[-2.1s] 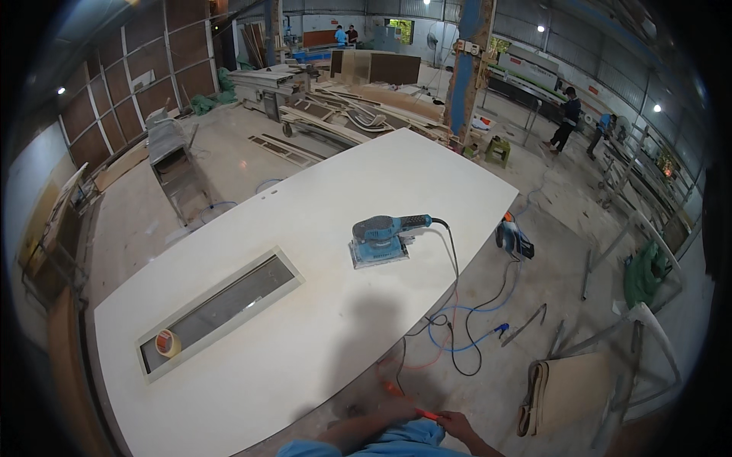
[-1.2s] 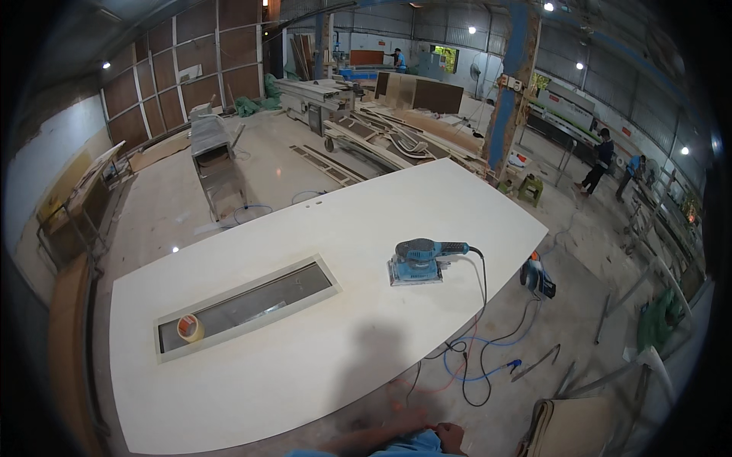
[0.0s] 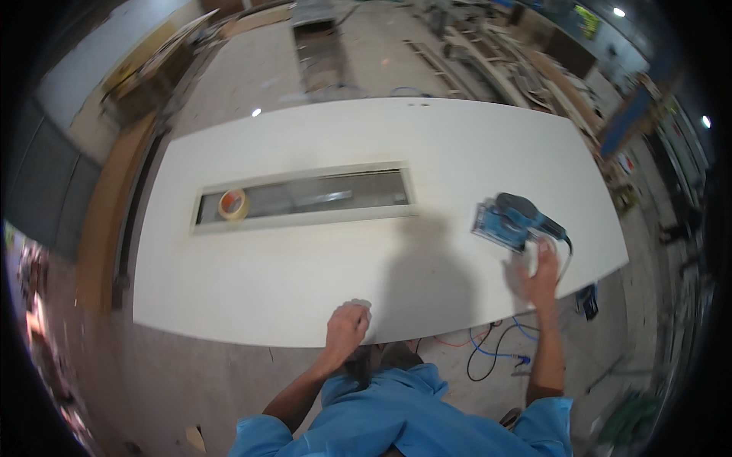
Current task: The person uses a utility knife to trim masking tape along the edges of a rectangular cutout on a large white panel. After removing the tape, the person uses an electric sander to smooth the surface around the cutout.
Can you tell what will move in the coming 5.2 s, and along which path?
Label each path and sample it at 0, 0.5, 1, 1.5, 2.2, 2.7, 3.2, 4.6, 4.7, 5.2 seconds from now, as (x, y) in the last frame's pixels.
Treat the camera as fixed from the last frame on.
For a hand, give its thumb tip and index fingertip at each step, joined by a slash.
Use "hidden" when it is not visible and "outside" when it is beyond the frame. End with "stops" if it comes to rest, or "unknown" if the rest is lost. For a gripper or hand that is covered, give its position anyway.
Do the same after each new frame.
blue electric sander: (510, 221) (509, 224) (360, 273) (280, 267) (272, 239) (269, 237) (272, 238) (298, 233) (282, 234) (196, 234)
left hand: (364, 316)/(365, 310) (336, 300)/(332, 289) (310, 293)/(301, 277) (288, 288)/(290, 259) (285, 252)/(280, 234) (282, 248)/(277, 234) (290, 253)/(284, 238) (313, 236)/(316, 218) (295, 237)/(298, 220) (191, 243)/(195, 233)
right hand: (521, 269)/(535, 244) (531, 241)/(521, 219) (388, 291)/(378, 252) (304, 299)/(308, 259) (284, 263)/(285, 235) (282, 259)/(282, 236) (287, 250)/(283, 231) (328, 253)/(322, 228) (311, 253)/(305, 230) (201, 249)/(204, 231)

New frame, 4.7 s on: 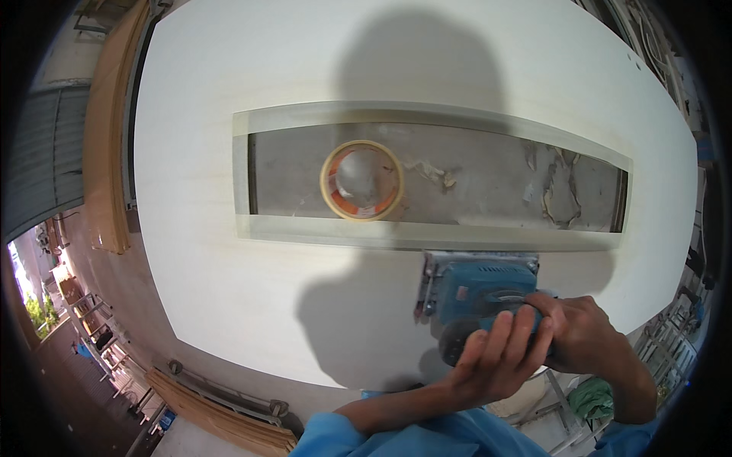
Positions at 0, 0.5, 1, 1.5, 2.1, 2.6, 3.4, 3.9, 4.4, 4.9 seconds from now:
blue electric sander: (483, 297) (269, 284) (262, 282) (399, 299) (203, 268) (303, 290) (316, 286) (209, 278) (428, 301) (286, 281)
left hand: (528, 344)/(543, 320) (280, 335)/(280, 311) (272, 334)/(270, 310) (450, 364)/(463, 331) (199, 299)/(189, 285) (320, 348)/(322, 316) (335, 342)/(333, 315) (238, 322)/(164, 277) (480, 360)/(494, 331) (307, 347)/(293, 320)
right hand: (530, 348)/(529, 305) (312, 350)/(294, 289) (303, 347)/(288, 293) (458, 363)/(455, 319) (225, 323)/(214, 277) (357, 354)/(347, 299) (365, 346)/(347, 293) (218, 321)/(202, 278) (476, 357)/(483, 307) (332, 344)/(316, 289)

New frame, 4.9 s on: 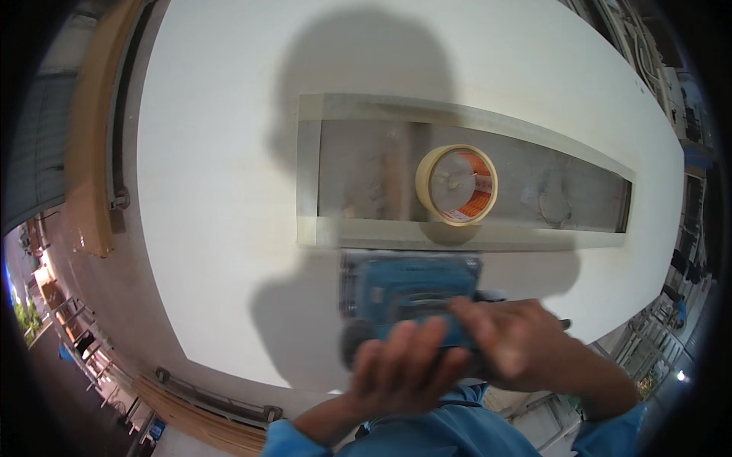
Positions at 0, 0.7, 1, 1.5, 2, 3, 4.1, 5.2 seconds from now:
blue electric sander: (414, 299) (398, 306) (521, 296) (406, 304) (282, 307) (579, 286) (583, 282) (626, 274)
left hand: (451, 364)/(450, 340) (408, 349)/(394, 324) (571, 335)/(589, 309) (449, 368)/(449, 340) (329, 348)/(236, 314) (611, 311)/(622, 292) (589, 317)/(604, 308) (645, 295)/(654, 280)
right hand: (468, 355)/(457, 303) (445, 360)/(431, 303) (557, 336)/(563, 292) (466, 359)/(456, 302) (323, 362)/(297, 302) (601, 321)/(602, 283) (595, 317)/(584, 284) (638, 303)/(639, 270)

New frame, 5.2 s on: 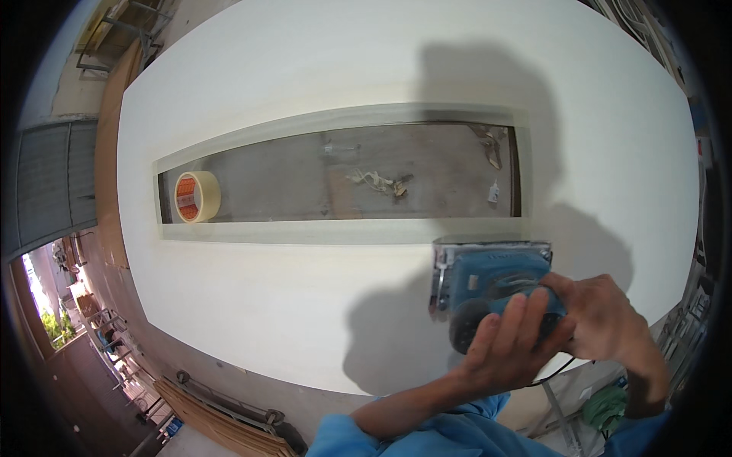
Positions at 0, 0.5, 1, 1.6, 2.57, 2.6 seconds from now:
blue electric sander: (498, 290) (287, 285) (357, 311) (491, 311) (506, 287) (509, 287)
left hand: (552, 333)/(565, 307) (293, 323)/(229, 299) (368, 358)/(369, 336) (543, 360)/(532, 323) (515, 327)/(536, 300) (521, 327)/(542, 300)
right hand: (550, 345)/(543, 284) (308, 341)/(303, 294) (383, 373)/(380, 314) (521, 379)/(550, 315) (555, 326)/(569, 308) (558, 326)/(573, 308)

